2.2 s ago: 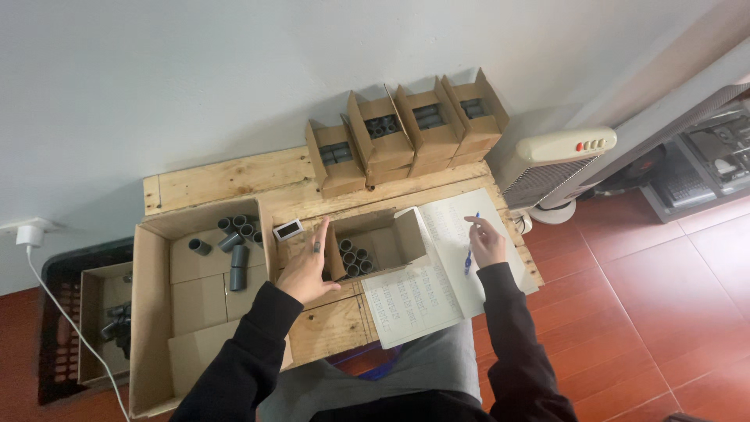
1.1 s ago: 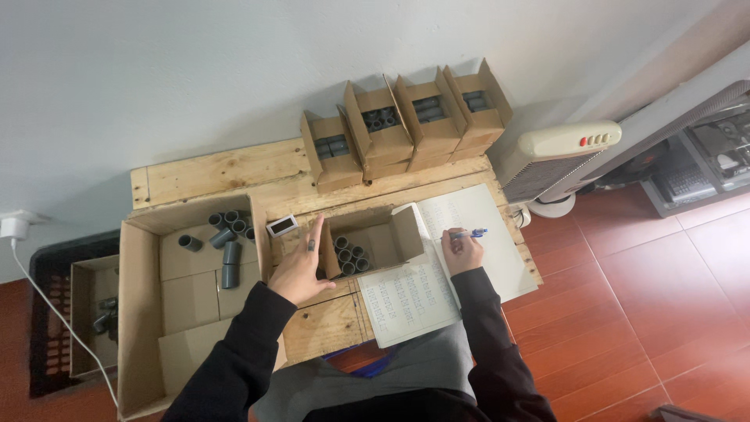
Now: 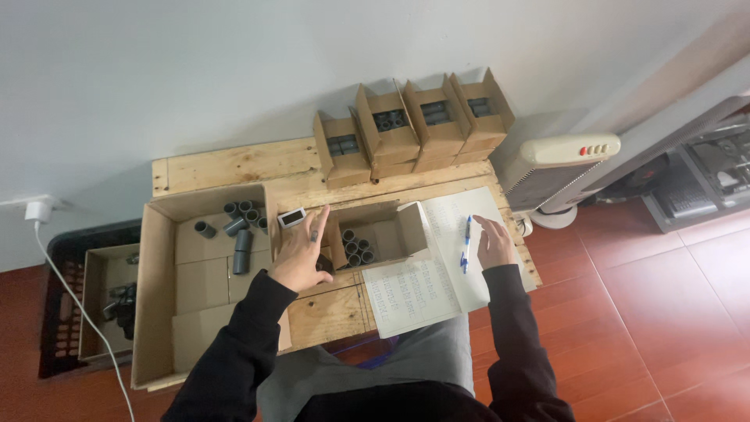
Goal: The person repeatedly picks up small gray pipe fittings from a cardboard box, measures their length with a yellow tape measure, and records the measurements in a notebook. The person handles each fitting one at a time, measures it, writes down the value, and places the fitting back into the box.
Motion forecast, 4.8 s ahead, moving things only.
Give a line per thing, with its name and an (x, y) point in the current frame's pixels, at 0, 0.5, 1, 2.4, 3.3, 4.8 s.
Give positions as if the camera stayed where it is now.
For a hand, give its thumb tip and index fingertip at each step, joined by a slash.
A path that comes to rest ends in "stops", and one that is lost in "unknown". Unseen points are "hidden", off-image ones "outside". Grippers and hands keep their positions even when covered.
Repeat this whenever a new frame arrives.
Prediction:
black and yellow tape measure: (323, 265) (323, 265) (323, 265) (318, 246) (334, 230) (338, 230)
small gray pipe fitting: hidden (264, 288) (263, 248) (356, 182) stops
left hand: (330, 280)/(329, 206) (258, 299)/(259, 278) (264, 256)/(268, 242) (325, 261)/(309, 231) (348, 244)/(339, 203) (353, 251)/(339, 201)
right hand: (487, 232)/(474, 216) (443, 211)/(436, 195) (383, 226)/(374, 215) (350, 189)/(356, 173) (353, 194)/(357, 176) (351, 182)/(354, 166)

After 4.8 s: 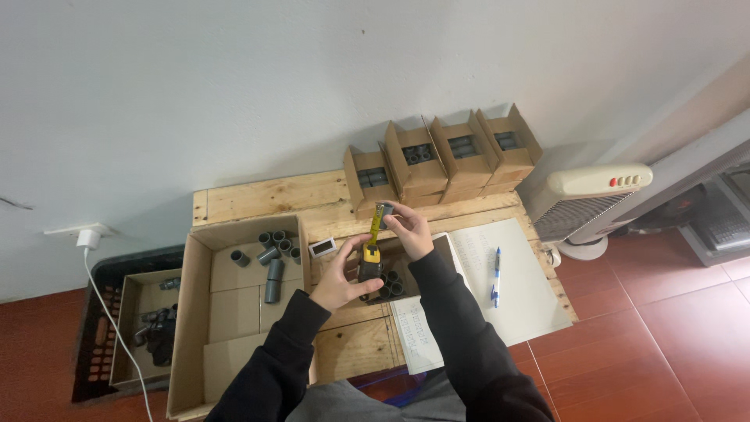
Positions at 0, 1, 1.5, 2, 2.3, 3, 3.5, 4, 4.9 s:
right hand: (381, 217)/(383, 201) (382, 214)/(384, 198) (390, 206)/(381, 193) (393, 205)/(378, 198) (394, 206)/(378, 199) (394, 207)/(380, 199) (380, 217)/(385, 198) stops

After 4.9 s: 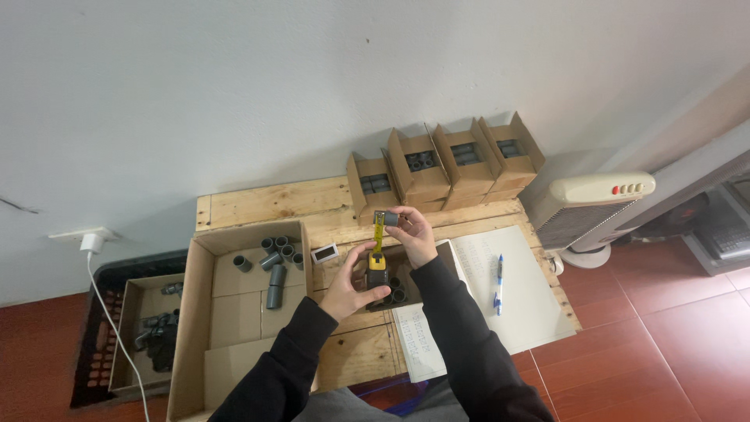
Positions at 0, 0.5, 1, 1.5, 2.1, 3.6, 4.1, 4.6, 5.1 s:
blue and white pen: (498, 285) (498, 285) (498, 285) (498, 285) (498, 285) (511, 275) (518, 286) (505, 287) (505, 287)
black and yellow tape measure: (376, 271) (369, 270) (347, 291) (345, 306) stops
small gray pipe fitting: (388, 219) (391, 217) (409, 233) (406, 261) hidden hidden hidden hidden hidden
left hand: (392, 293)/(376, 243) (386, 289)/(371, 238) (355, 309)/(341, 287) (365, 323)/(343, 259) (375, 325)/(359, 246) (379, 321)/(363, 243) (380, 323)/(363, 243) (372, 323)/(354, 244) (266, 290)/(261, 293)
right hand: (383, 228)/(391, 210) (392, 223)/(395, 206) (417, 229)/(411, 221) (401, 270)/(404, 258) (415, 258)/(408, 258) (482, 275)/(486, 281) (511, 276)/(502, 263) (518, 281)/(502, 267) (487, 257)/(472, 247)

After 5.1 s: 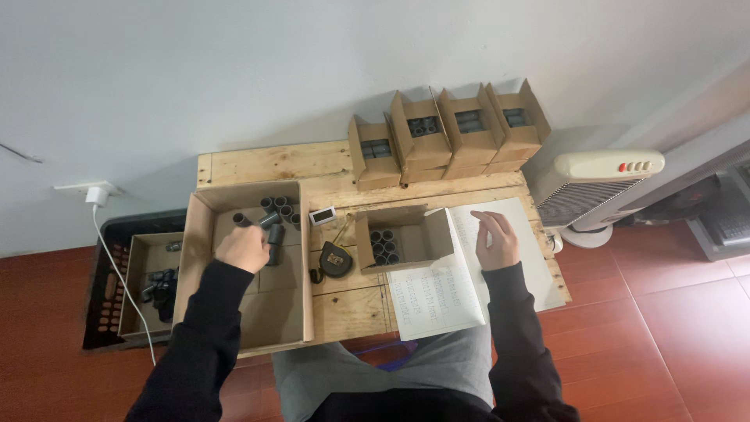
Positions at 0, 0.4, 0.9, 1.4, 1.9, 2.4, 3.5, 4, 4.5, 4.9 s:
black and yellow tape measure: (335, 260) (335, 260) (340, 248) (343, 239) (344, 216) (365, 227) stops
small gray pipe fitting: (272, 254) (268, 251) (366, 235) (395, 180) (392, 185) (388, 187) (388, 187) (393, 179) (387, 186) (388, 187)
left hand: (266, 245)/(261, 248) (270, 253)/(261, 258) (368, 250)/(352, 233) (346, 272)/(339, 239) (360, 234)/(345, 202) (374, 238)/(374, 210) (380, 244)/(376, 209) stops
right hand: (483, 224)/(470, 212) (449, 217)/(436, 207) (363, 239)/(359, 217) (385, 187)/(390, 171) (381, 193)/(389, 177) (382, 195)/(387, 177) (384, 198)/(386, 178) (386, 187)/(391, 170) (383, 184)/(384, 167) (385, 184)/(385, 168)

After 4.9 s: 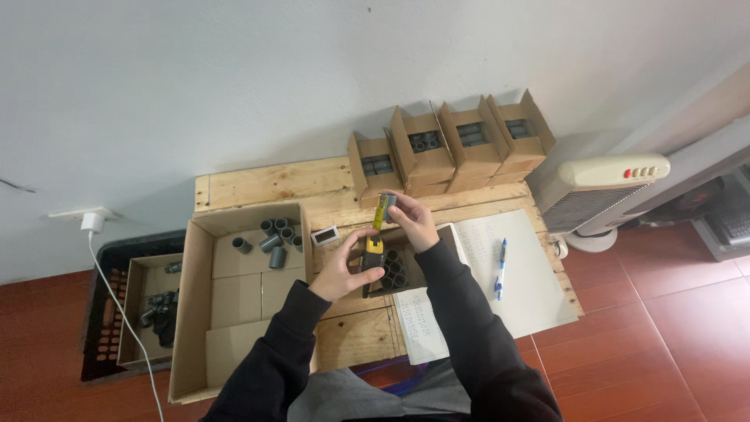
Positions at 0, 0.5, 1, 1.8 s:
right hand: (387, 206)/(386, 189) (387, 205)/(386, 189) (392, 202)/(388, 184) (400, 199)/(388, 185)

